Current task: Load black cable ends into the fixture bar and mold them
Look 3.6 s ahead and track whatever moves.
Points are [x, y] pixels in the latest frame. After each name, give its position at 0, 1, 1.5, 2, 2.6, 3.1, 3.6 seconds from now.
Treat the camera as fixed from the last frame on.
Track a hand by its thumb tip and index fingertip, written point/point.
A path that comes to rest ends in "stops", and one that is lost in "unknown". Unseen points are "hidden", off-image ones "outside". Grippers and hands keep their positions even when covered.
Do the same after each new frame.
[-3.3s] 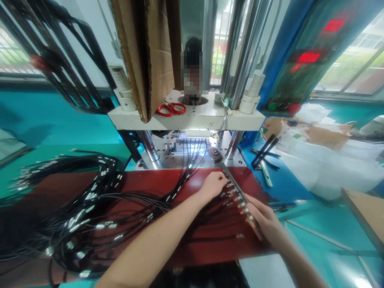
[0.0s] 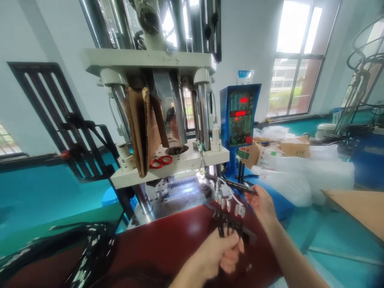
metal fixture bar: [236, 186] [239, 214] [239, 214] [239, 214] [239, 214] hidden hidden
bunch of black cables with metal plugs: [227, 232] [218, 228] [170, 221] [125, 224] [23, 281] outside outside
bunch of black cables with metal plugs: [212, 244] [212, 244] [212, 244] [212, 244] [212, 244] [212, 244] [173, 259]
left hand: [236, 228]/[237, 242] [230, 228]/[232, 246] [176, 206]/[181, 215] [131, 205]/[142, 209] unknown
right hand: [251, 186]/[251, 188] [251, 224]/[242, 205] unknown

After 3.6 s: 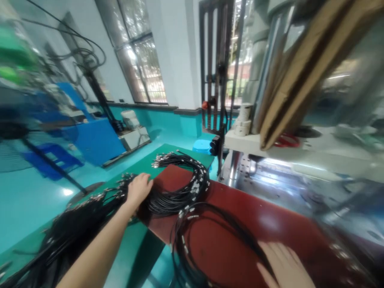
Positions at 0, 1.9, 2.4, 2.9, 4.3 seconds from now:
bunch of black cables with metal plugs: [249, 238] [262, 194] [268, 196] [270, 199] [268, 200]
left hand: [152, 180]/[152, 178] [270, 193]/[268, 194] [272, 198]/[269, 198] [278, 202]/[270, 193] [277, 184]/[291, 180]

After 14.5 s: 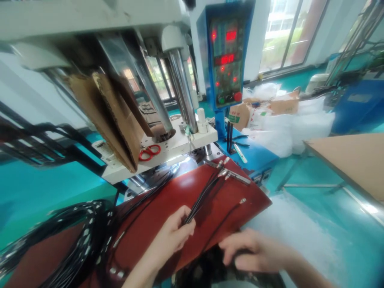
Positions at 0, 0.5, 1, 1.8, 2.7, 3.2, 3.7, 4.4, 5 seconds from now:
metal fixture bar: [228, 171] [228, 171] [228, 171] [228, 171] [228, 171] [223, 175] [202, 188] [203, 188] [199, 190]
bunch of black cables with metal plugs: [198, 206] [218, 227] [204, 232] [205, 221] [207, 227] [196, 227] [200, 238] [196, 235] [199, 238]
left hand: [194, 220]/[190, 226] [208, 243]/[209, 246] [205, 275]/[203, 273] [208, 198]/[215, 204] [206, 192]/[209, 197] [197, 194]/[195, 198] [209, 204]/[206, 209] [194, 196]/[197, 202] [206, 204]/[202, 207]
right hand: [239, 266]/[226, 266] [227, 275]/[218, 277] [197, 213]/[188, 224] [194, 178]/[186, 186] [198, 184]/[194, 181] [236, 188]/[235, 188] [211, 194]/[208, 190] [213, 196]/[209, 189] [211, 198]/[208, 191]

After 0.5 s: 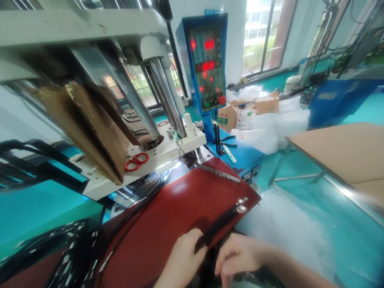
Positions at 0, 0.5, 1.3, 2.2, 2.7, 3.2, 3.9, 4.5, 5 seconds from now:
metal fixture bar: [219, 173] [219, 173] [219, 173] [219, 173] [214, 177] [194, 192] [195, 192] [191, 194] [188, 196]
bunch of black cables with metal plugs: [213, 230] [199, 236] [200, 225] [202, 231] [191, 233] [196, 244] [191, 241] [195, 244] [196, 243]
left hand: [203, 247]/[204, 250] [200, 281]/[199, 279] [199, 201]/[207, 206] [198, 195]/[201, 200] [189, 199]/[186, 203] [201, 207]/[199, 212] [185, 202]/[189, 206] [198, 207]/[195, 211] [194, 206]/[195, 211]
right hand: [223, 276]/[214, 280] [188, 218]/[180, 231] [184, 182]/[176, 192] [189, 189]/[185, 186] [227, 188]/[226, 188] [203, 197]/[200, 193] [205, 198]/[201, 192] [203, 200]/[200, 194] [201, 205]/[197, 198]

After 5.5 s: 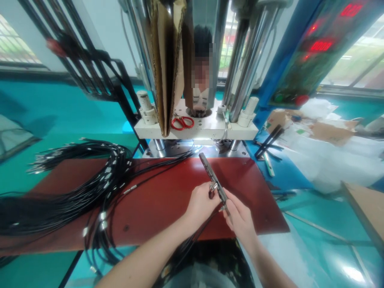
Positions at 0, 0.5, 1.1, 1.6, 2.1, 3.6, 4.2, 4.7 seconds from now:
metal fixture bar: [215, 183] [220, 183] [221, 182] [214, 181] [217, 184] [210, 184] stops
bunch of black cables with metal plugs: [201, 222] [205, 220] [201, 220] [200, 221] [197, 220] [196, 218] [193, 219] [192, 217]
left hand: [217, 192]/[216, 197] [220, 192]/[216, 194] [216, 189]/[217, 197] [219, 196]/[212, 198] [209, 187]/[201, 188] [205, 186]/[204, 192] [201, 180]/[203, 189] [197, 179]/[194, 186]

